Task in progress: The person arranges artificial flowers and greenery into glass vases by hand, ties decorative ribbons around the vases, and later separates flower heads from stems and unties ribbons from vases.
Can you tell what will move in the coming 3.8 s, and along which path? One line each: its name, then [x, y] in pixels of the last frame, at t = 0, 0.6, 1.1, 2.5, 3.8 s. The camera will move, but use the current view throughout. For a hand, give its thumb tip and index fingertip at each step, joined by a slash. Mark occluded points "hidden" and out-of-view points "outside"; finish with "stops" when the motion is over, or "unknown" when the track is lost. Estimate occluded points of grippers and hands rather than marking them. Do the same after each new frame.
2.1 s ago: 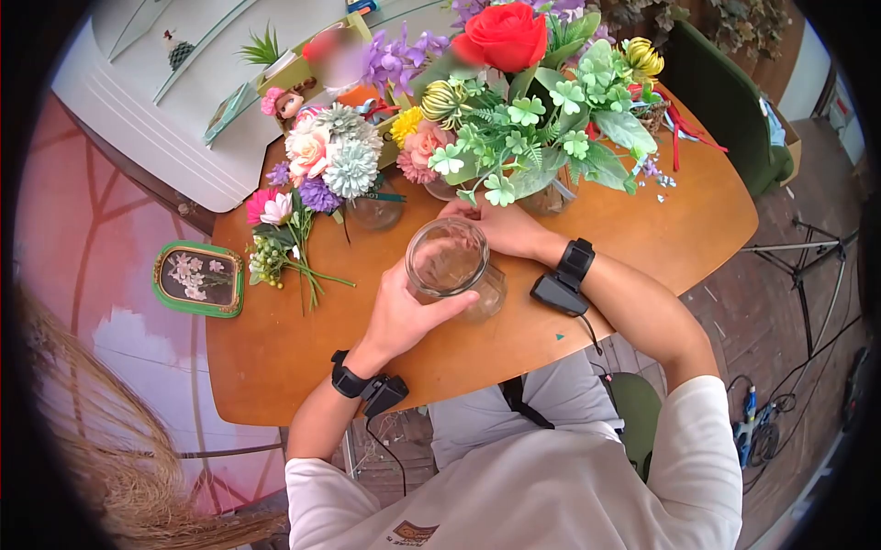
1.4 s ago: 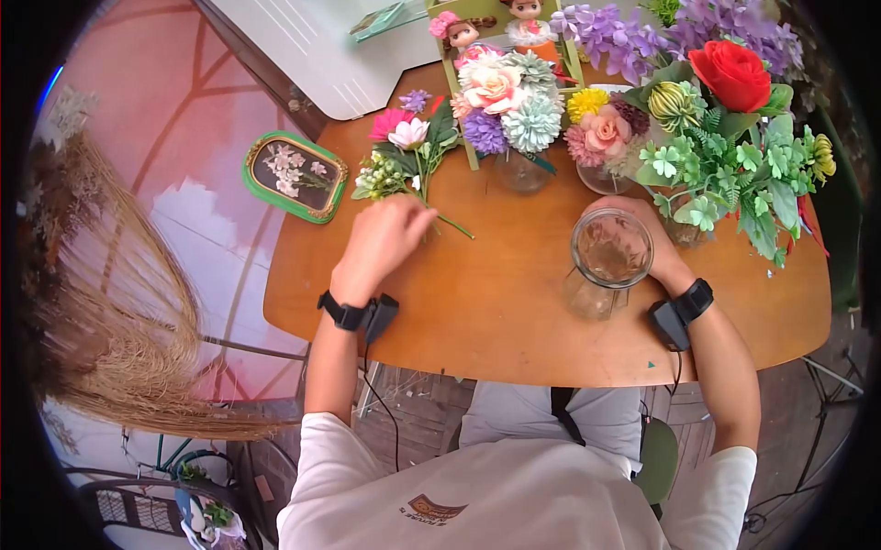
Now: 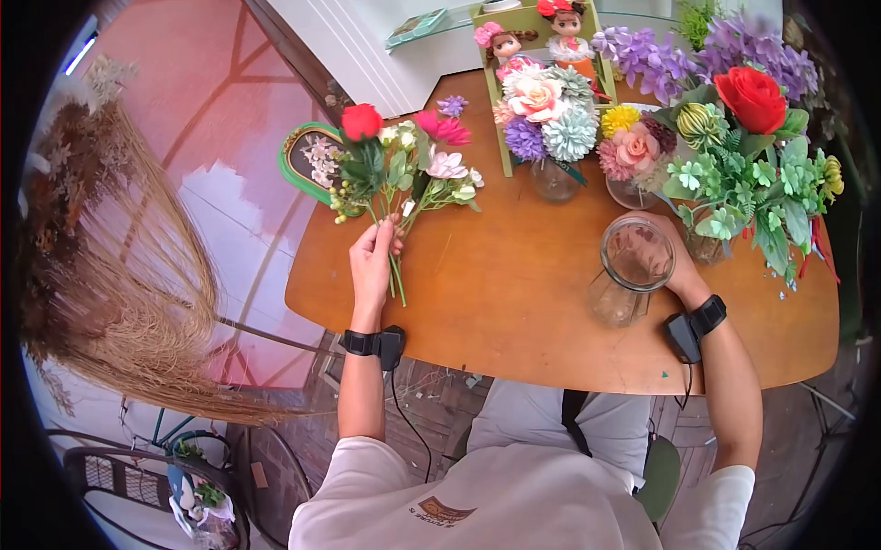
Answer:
white rose spray with leaves: [402, 172] [403, 195] [405, 195] [375, 157] [373, 134]
green berry sprig: [350, 197] [362, 184] [473, 201] [473, 252] [473, 252]
magenta dahlia stem: [442, 129] [441, 149] [433, 149] [449, 120] [457, 129]
small red rose stem: [362, 122] [510, 299] stops
pale pink flower stem: [446, 166] [438, 171] [431, 171] [444, 154] [432, 151]
left hand: [389, 222]/[399, 218] [375, 224]/[385, 219] [440, 234]/[437, 220] [385, 221]/[385, 217] [374, 202]/[374, 182]

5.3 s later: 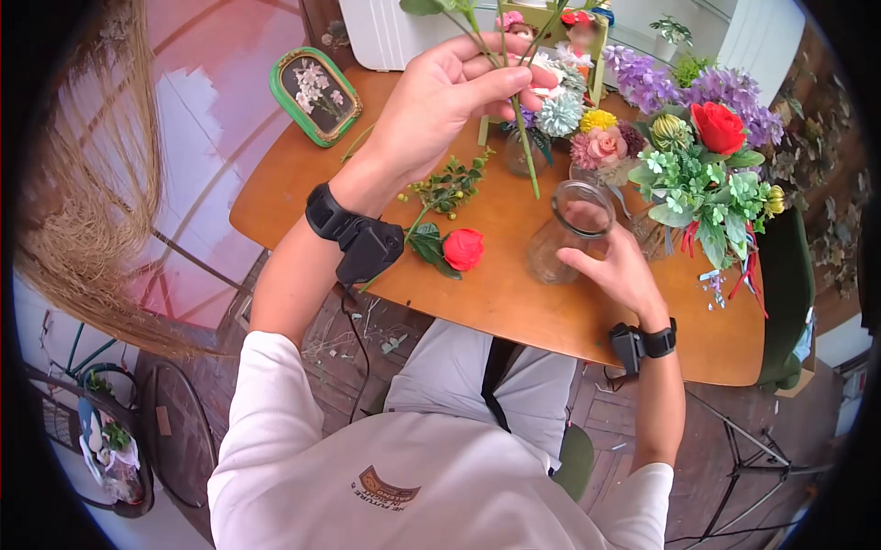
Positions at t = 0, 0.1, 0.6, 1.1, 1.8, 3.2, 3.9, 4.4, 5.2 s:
clear glass vase: [570, 231] [561, 227] [548, 221] stops
white rose spray with leaves: [496, 27] [503, 8] [542, 31] [576, 102] [572, 135] hidden [579, 133] [561, 201] [567, 194]
green berry sprig: [443, 190] [443, 190] [443, 190] [443, 190] [443, 190] outside [537, 70] [571, 120] [566, 114]
left hand: [523, 72]/[528, 51] [531, 76]/[536, 56] [554, 121]/[559, 105] [557, 177]/[558, 170] [419, 200]/[404, 202] [479, 72]/[490, 73] [516, 175]/[523, 158] [518, 178]/[527, 162] [553, 155]/[547, 155]
right hand: [564, 255]/[574, 208] [553, 251]/[564, 204] [586, 216]/[609, 152] [594, 168]/[584, 152] [592, 190]/[588, 174] unknown

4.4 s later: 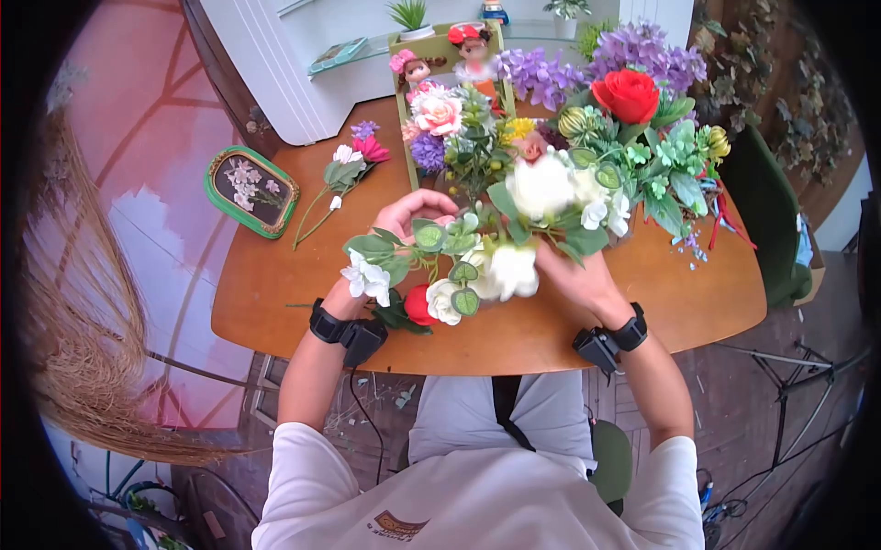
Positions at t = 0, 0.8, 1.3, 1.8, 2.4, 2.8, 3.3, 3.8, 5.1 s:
white rose spray with leaves: [493, 234] [496, 225] [477, 181] [482, 139] [484, 137] [474, 141] [473, 139] [478, 147] [429, 138]
green berry sprig: [478, 148] [470, 143] [158, 147] [141, 397] [315, 211] [453, 264] [471, 265] [463, 260] [428, 240]
left hand: [444, 227]/[450, 205] [472, 190]/[469, 190] [184, 139]/[197, 115] [188, 358]/[191, 302] [363, 212]/[362, 192] [438, 269]/[459, 231] [432, 265]/[448, 236] [443, 241]/[454, 222] [408, 203]/[423, 195]
right hand: [523, 241]/[522, 221] [523, 232]/[523, 209] [507, 209]/[518, 191] [502, 187]/[512, 182] [505, 191]/[509, 179] [501, 190]/[512, 183] [500, 194]/[510, 181] [495, 210]/[491, 206] [454, 196]/[457, 193]

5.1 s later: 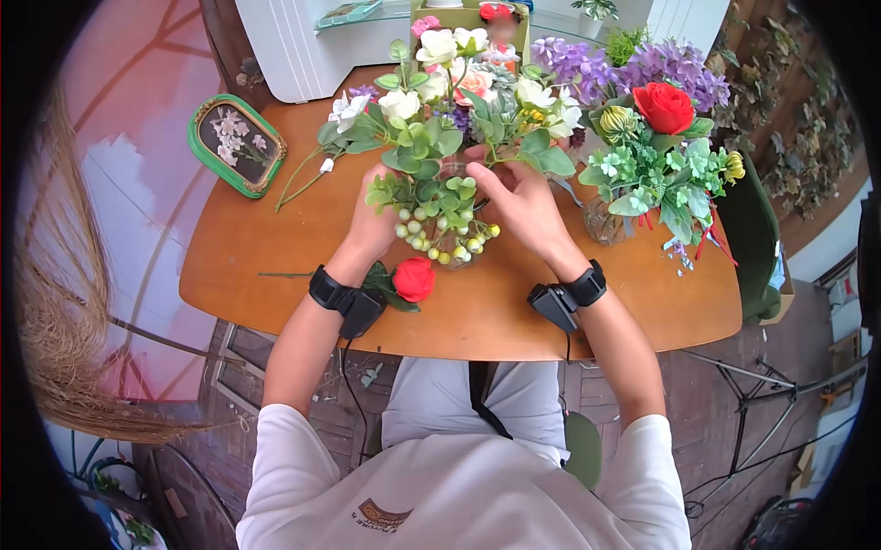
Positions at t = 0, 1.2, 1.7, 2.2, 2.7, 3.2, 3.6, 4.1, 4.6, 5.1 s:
white rose spray with leaves: [454, 107] [479, 109] [475, 111] [468, 113] [464, 116] [472, 118] [445, 97] [461, 103] [465, 117] [472, 117]
green berry sprig: [438, 213] [413, 209] [396, 203] [466, 212] [464, 213] [471, 213] [460, 218] stops
left hand: [420, 172]/[436, 166] [423, 186]/[432, 174] [424, 195]/[432, 184] [424, 166]/[433, 161] [422, 169]/[432, 161] [421, 183]/[428, 163] [417, 172]/[419, 161] [426, 171]/[426, 163] [411, 192]/[412, 165] [311, 182]/[312, 179]
right hand: [474, 171]/[472, 169] [451, 229]/[438, 167] [454, 226]/[421, 170] [474, 225]/[480, 177] [491, 229]/[483, 170] [512, 190]/[516, 175] [502, 146]/[499, 152] [496, 173]/[506, 170] [512, 216]/[513, 208] [512, 226]/[505, 204]

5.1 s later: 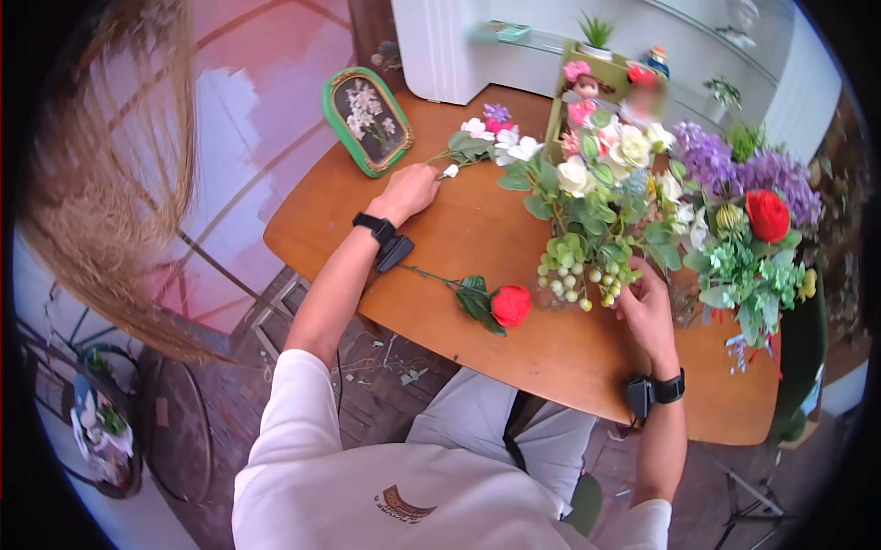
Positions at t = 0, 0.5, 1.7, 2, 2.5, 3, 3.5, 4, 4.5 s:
white rose spray with leaves: [606, 179] [606, 179] [606, 179] [606, 179] [612, 171] [609, 181] [600, 206] [597, 202] [618, 169]
magenta dahlia stem: [500, 128] [526, 101] [836, 196] [736, 100] [713, 111] [674, 78] [581, 161] [586, 149] [620, 170]
left hand: [434, 182]/[434, 179] [437, 178]/[440, 178] [574, 229]/[599, 215] [553, 160]/[554, 98] [573, 163]/[564, 146] [563, 150]/[557, 141] [557, 151]/[561, 136] [561, 150]/[561, 135] [563, 143]/[556, 136]
right hand: [614, 286]/[612, 263] [618, 284]/[615, 262] [843, 186]/[825, 135] unknown

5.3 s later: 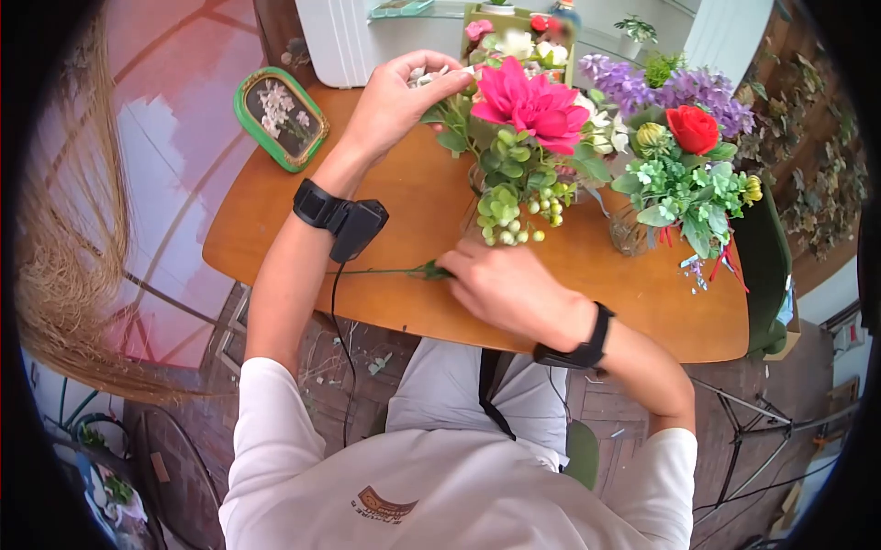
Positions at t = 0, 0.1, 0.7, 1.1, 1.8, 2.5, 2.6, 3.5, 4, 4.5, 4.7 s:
white rose spray with leaves: [530, 103] [541, 108] [541, 108] [541, 108] [541, 108] [541, 108] [541, 108] [518, 77] [522, 60] [509, 67] [509, 67]
magenta dahlia stem: [529, 106] [529, 106] [529, 106] [529, 106] [517, 114] [488, 119] [483, 117] [497, 125] [535, 110] [515, 116] [515, 116]
small red rose stem: [465, 269] [485, 272] [660, 213] [768, 140] [712, 106] [627, 67] [607, 88] [623, 127] stops
left hand: [462, 73]/[462, 74] [447, 76]/[443, 69] [416, 227]/[424, 207] [540, 118]/[549, 115] [525, 138]/[544, 100] [471, 133]/[485, 109] [468, 134]/[479, 109] [446, 87]/[456, 77] [494, 141]/[504, 116] [443, 123]/[465, 101] [374, 92]/[384, 87]
right hand: [464, 283]/[462, 273] [486, 287]/[481, 273] [642, 237]/[626, 173] [799, 126]/[767, 56] unknown

